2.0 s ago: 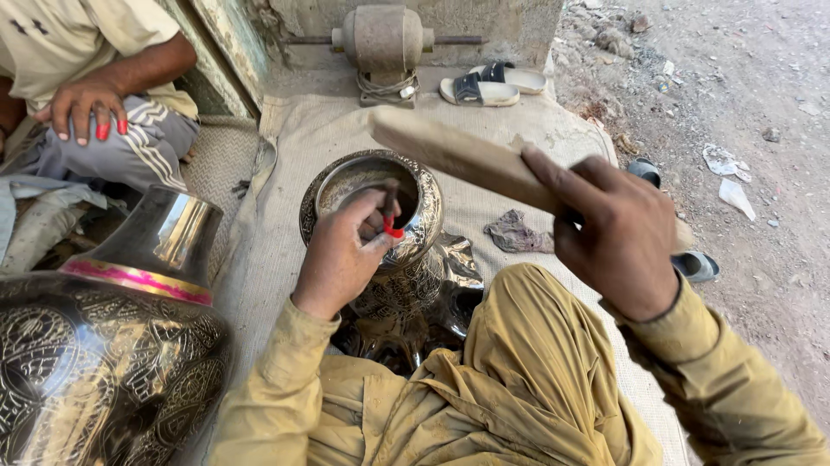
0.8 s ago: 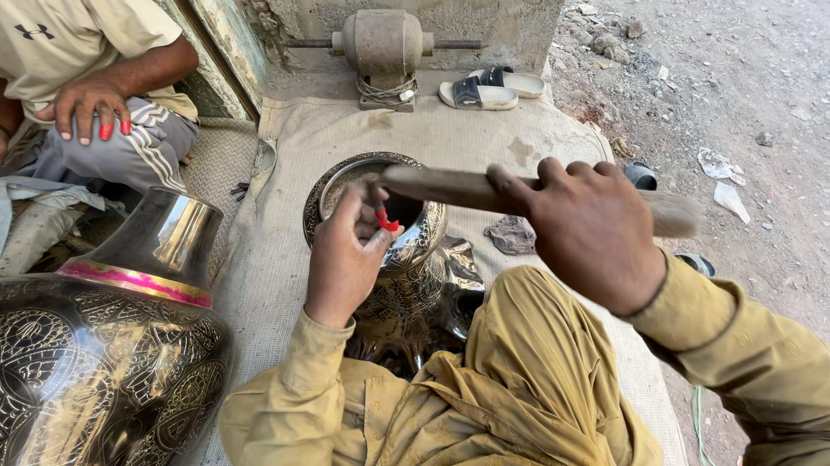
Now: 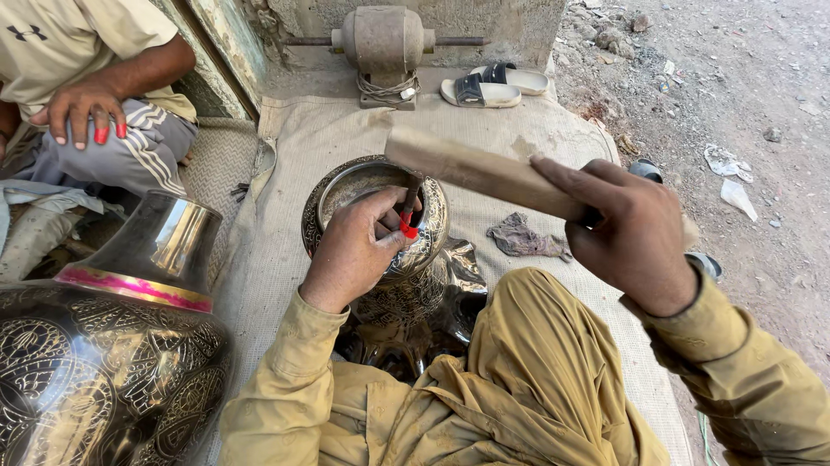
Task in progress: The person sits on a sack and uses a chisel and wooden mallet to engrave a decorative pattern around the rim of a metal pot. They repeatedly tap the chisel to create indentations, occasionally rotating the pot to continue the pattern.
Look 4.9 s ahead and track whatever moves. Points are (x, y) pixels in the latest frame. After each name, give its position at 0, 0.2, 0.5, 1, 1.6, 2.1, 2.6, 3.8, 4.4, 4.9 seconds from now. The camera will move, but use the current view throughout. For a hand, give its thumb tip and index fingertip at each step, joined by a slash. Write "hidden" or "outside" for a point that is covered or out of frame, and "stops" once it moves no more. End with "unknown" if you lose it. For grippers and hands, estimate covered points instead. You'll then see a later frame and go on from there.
wooden mallet stick: (542, 189) (535, 196) (535, 210) (516, 159) (509, 180) (491, 205) (438, 277) (563, 206) (551, 253) (545, 234)
small metal chisel: (410, 205) (415, 206) (381, 210) (380, 214) (366, 233) (360, 249) hidden (432, 209) (459, 225) (375, 215)
left hand: (409, 236)/(416, 197) (409, 237)/(418, 199) (406, 232)/(394, 207) (402, 233)/(388, 215) (397, 241)/(376, 235) (393, 244)/(374, 243) (390, 265)/(374, 262) (426, 240)/(435, 212) (437, 248)/(469, 228) (404, 234)/(384, 211)
right hand: (574, 210)/(540, 162) (568, 221)/(538, 171) (564, 236)/(526, 188) (557, 178)/(513, 137) (503, 180)/(439, 149) (462, 223)/(404, 178) (443, 280)/(376, 248) (598, 228)/(570, 173) (574, 291)/(580, 243) (567, 254)/(542, 207)

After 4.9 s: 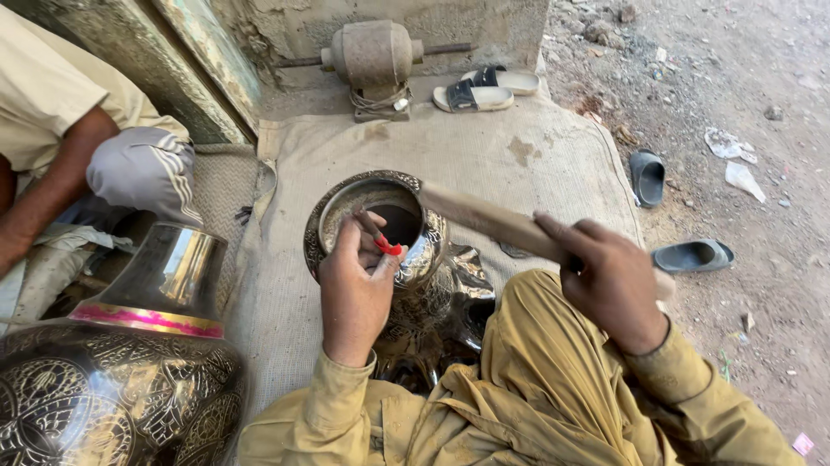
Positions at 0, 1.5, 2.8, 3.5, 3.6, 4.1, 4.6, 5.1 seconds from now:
wooden mallet stick: (545, 238) (523, 219) (555, 232) (529, 231) (502, 223) (520, 262) (450, 302) (529, 205)
small metal chisel: (373, 232) (381, 264) (436, 247) (391, 249) (383, 250) (372, 279) (375, 258) (378, 238)
left hand: (403, 249)/(382, 228) (405, 264)/(386, 253) (422, 271)/(433, 235) (403, 269)/(395, 245) (401, 268)/(389, 251) (394, 272)/(377, 267) (396, 288)/(380, 278) (405, 259)/(390, 232)
right hand: (568, 257)/(539, 212) (531, 219)/(467, 189) (567, 274)/(578, 225) (564, 249)/(524, 208) (544, 239)/(499, 206) (493, 259)/(433, 224) (478, 305)/(410, 276) (548, 212)/(501, 174)

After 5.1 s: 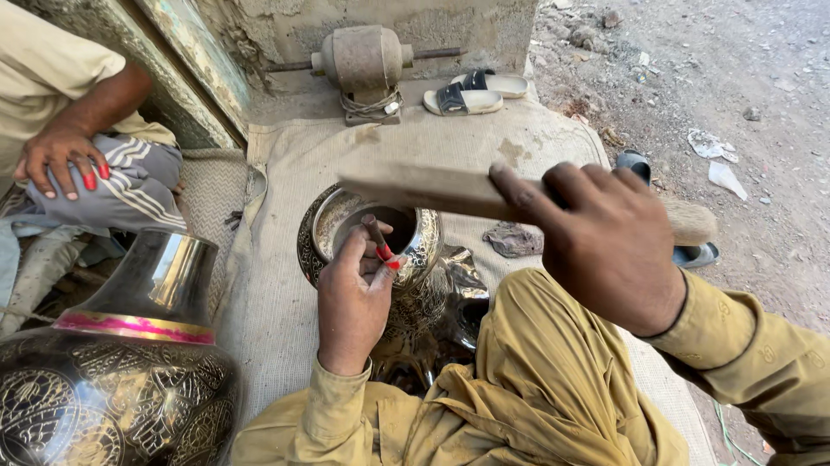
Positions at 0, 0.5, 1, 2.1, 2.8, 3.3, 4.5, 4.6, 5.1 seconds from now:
wooden mallet stick: (525, 201) (481, 218) (549, 207) (514, 279) (518, 275) (524, 251) (484, 248) (494, 247) (490, 248)
small metal chisel: (376, 237) (361, 262) (408, 234) (302, 292) (284, 325) (281, 337) (364, 264) (362, 266) (345, 275)
engraved round-rimmed metal pot: (376, 263) (376, 263) (376, 263) (383, 264) (363, 251) stops
left hand: (402, 258)/(388, 231) (393, 262)/(371, 258) (414, 254)/(414, 222) (320, 289)/(312, 284) (306, 317)/(294, 310) (312, 331)/(295, 325) (370, 272)/(366, 250) (368, 270)/(365, 251) (367, 275)/(352, 259)
right hand: (544, 207)/(498, 171) (499, 231)/(439, 189) (570, 214)/(527, 178) (517, 307)/(530, 277) (519, 300)/(535, 281) (512, 264)/(520, 271) (520, 260)/(492, 221) (521, 259)/(493, 225) (519, 264)/(484, 221)

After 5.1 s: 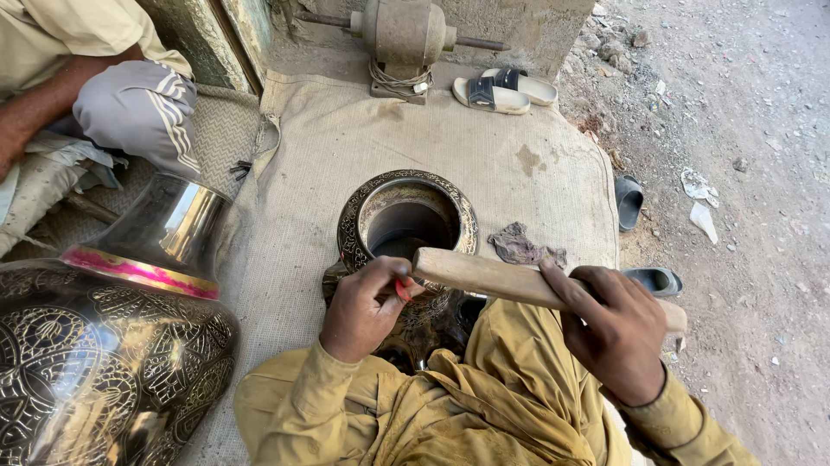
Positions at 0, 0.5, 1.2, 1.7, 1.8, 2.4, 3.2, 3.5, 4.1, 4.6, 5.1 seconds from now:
wooden mallet stick: (545, 289) (523, 254) (441, 308) (463, 270) (519, 244) (579, 286) (586, 296) (554, 290) (544, 218) (461, 274) (458, 263)
small metal chisel: (399, 283) (388, 290) (386, 285) (384, 281) (383, 280) (439, 270) (458, 263) (418, 254) (394, 261) hidden hidden
left hand: (419, 287)/(410, 270) (413, 287)/(401, 278) (375, 302)/(386, 291) (400, 288)/(384, 280) (409, 282)/(396, 274) (436, 283)/(444, 263) (436, 279)/(467, 248) (428, 273)/(429, 246) (419, 272)/(403, 266) (396, 291)/(377, 287) (403, 284)/(389, 274)
right hand: (565, 307)/(547, 266) (532, 265)/(482, 234) (419, 330)/(352, 302) (439, 294)/(402, 248) (479, 264)/(437, 223) (593, 308)/(586, 264) (581, 312)/(589, 275) (566, 312)/(551, 263) (535, 229)/(477, 191) (445, 292)/(383, 260) (441, 281)/(405, 234)

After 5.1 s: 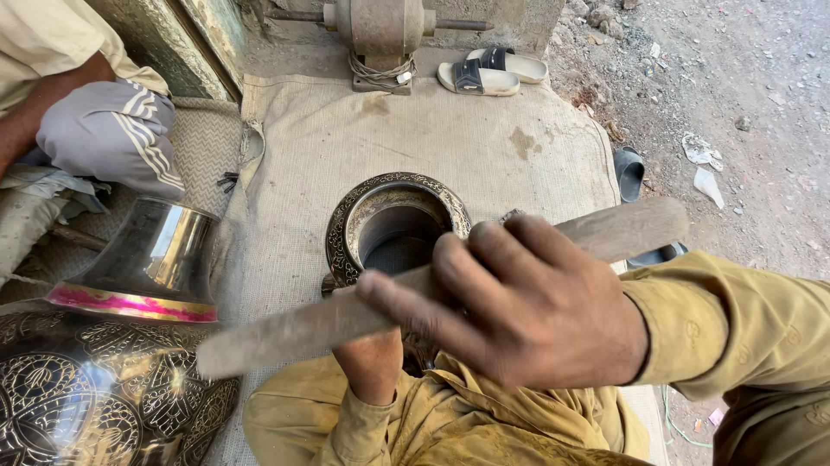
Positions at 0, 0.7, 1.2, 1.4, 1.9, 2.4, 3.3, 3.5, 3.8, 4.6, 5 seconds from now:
wooden mallet stick: (444, 287) (577, 264) (549, 281) (562, 281) (550, 252) (490, 233) (484, 245) (529, 206) (580, 250) (589, 285) (571, 217)
small metal chisel: hidden (437, 266) (454, 263) (457, 267) (415, 250) (384, 278) (388, 285) (409, 251) (469, 255) (455, 274) (423, 256)
left hand: (397, 295)/(381, 285) (435, 281)/(441, 255) (436, 285)/(465, 247) (433, 283)/(466, 250) (427, 272)/(424, 250) (412, 279)/(394, 274) (415, 285)/(396, 275) (429, 274)/(418, 255) (458, 274)/(469, 252) (437, 291)/(465, 260) (425, 286)/(423, 255)
right hand: (428, 307)/(382, 263) (602, 284)/(577, 230) (561, 311)/(562, 262) (574, 297)/(582, 257) (565, 273)/(555, 226) (495, 245)/(439, 205) (487, 250)/(444, 213) (582, 214)/(522, 186) (620, 263)/(605, 230) (587, 309)/(597, 270) (595, 250)/(580, 214)

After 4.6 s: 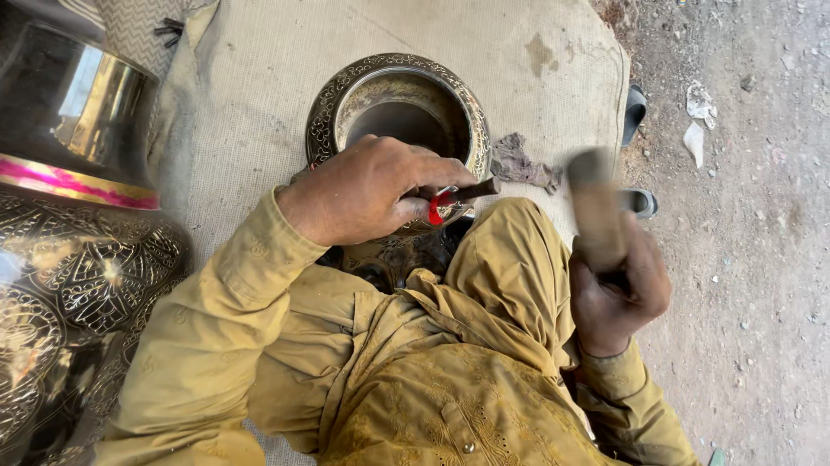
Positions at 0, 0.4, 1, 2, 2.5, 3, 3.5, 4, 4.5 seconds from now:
wooden mallet stick: (600, 227) (618, 146) (493, 156) (569, 210) (575, 218) (594, 204) (590, 81) (577, 165) (578, 130)
small metal chisel: (464, 193) (430, 164) (350, 201) (458, 180) (471, 185) (478, 178) (408, 149) (362, 201) (356, 183)
left hand: (437, 209)/(481, 177) (425, 201)/(430, 163) (391, 201)/(358, 189) (436, 196)/(469, 153) (447, 205)/(484, 168) (438, 194)/(487, 158) (418, 184)/(413, 148) (399, 197)/(369, 180) (405, 191)/(377, 179)
right hand: (589, 251)/(618, 212) (629, 190)/(636, 143) (519, 149)/(446, 112) (588, 235)/(585, 184) (592, 238)/(608, 204) (599, 231)/(624, 193) (645, 136)/(616, 79) (483, 171)/(422, 106) (494, 146)/(449, 82)

